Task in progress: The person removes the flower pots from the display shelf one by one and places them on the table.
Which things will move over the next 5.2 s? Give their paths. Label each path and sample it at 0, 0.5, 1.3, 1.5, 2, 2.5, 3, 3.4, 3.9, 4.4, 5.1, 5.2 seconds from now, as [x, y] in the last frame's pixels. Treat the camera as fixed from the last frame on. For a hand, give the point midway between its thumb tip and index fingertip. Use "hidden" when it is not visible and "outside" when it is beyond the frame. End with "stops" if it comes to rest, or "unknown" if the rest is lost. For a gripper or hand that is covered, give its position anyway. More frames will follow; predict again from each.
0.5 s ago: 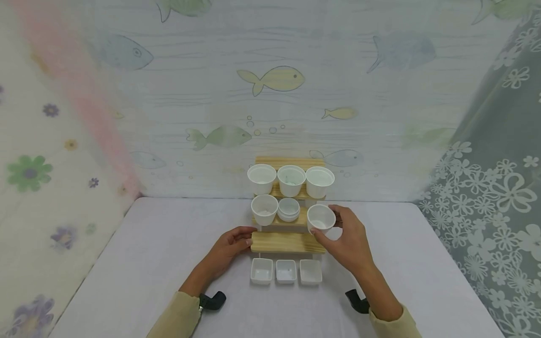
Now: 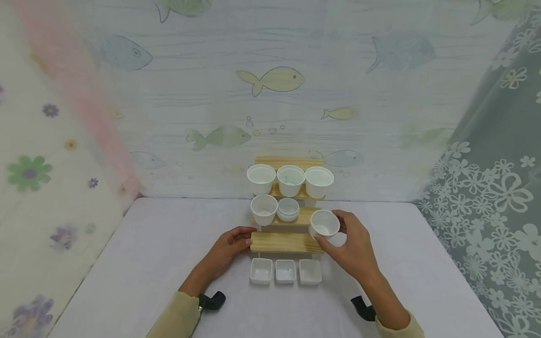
round white plastic flower pot: [325, 224] [342, 242] [349, 255] [351, 257] [355, 265] [355, 274] [343, 269] [342, 270] [343, 271] [331, 262] stops
right hand: [322, 225] [332, 236] [339, 249] [341, 252] [344, 260] [342, 268] [336, 268] [335, 269] [336, 269] [333, 256] [327, 239] [326, 238]

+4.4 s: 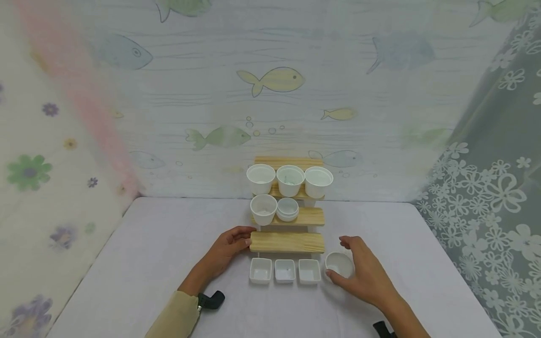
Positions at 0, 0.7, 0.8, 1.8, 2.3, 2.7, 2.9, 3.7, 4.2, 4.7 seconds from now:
right hand: [331, 254] [325, 237] [324, 236] [310, 218] [305, 213] [301, 209] [299, 209] [289, 203] [283, 201] [283, 201]

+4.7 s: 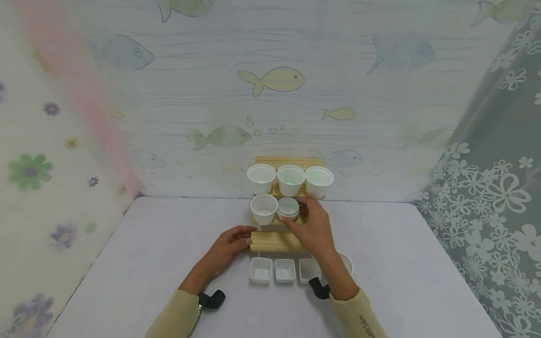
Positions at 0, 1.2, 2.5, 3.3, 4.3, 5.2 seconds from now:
small round white ceramic pot: [288, 208] [300, 221] [307, 226] [321, 231] [342, 243] [357, 250]
left hand: [252, 235] [255, 247] [255, 248] unknown
right hand: [287, 210] [299, 223] [306, 228] [320, 233] [340, 243] [355, 250]

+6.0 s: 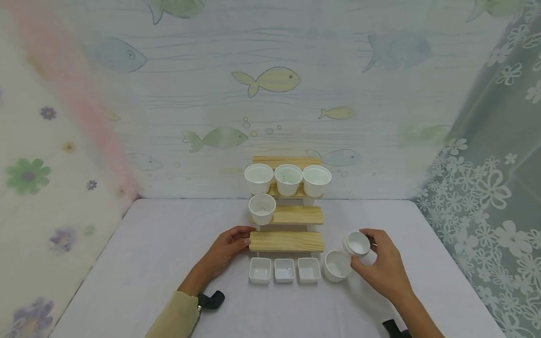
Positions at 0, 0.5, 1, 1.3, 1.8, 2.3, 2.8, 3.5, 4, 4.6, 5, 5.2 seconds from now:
small round white ceramic pot: [357, 244] [362, 248] [366, 255] [364, 259] [358, 258] [354, 257] stops
right hand: [354, 245] [360, 248] [362, 254] [360, 257] [354, 259] [350, 257] [343, 250] [335, 241] [325, 232] [316, 229] [307, 224] [303, 222]

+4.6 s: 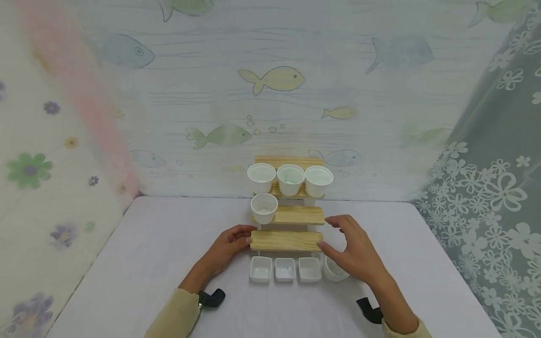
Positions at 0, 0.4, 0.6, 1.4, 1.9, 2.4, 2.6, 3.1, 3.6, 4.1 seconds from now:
right hand: [319, 232] [311, 227] [307, 224] [291, 213] [282, 208] [273, 205] [269, 205] [263, 201] stops

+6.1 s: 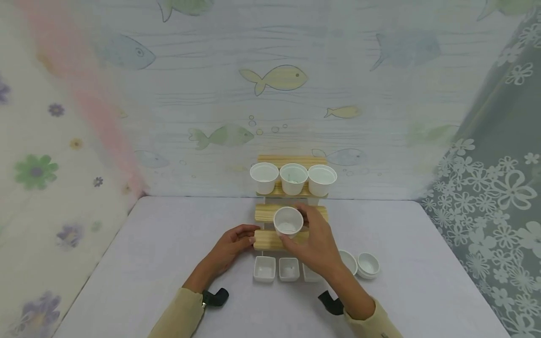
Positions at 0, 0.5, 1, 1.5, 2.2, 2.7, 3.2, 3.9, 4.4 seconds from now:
round white plastic flower pot: [288, 223] [306, 229] [321, 234] [333, 234] [351, 234] [362, 234] [371, 236] [385, 243] [392, 246]
right hand: [285, 221] [302, 228] [317, 233] [331, 233] [349, 233] [358, 234] [368, 235] [381, 239] [386, 243]

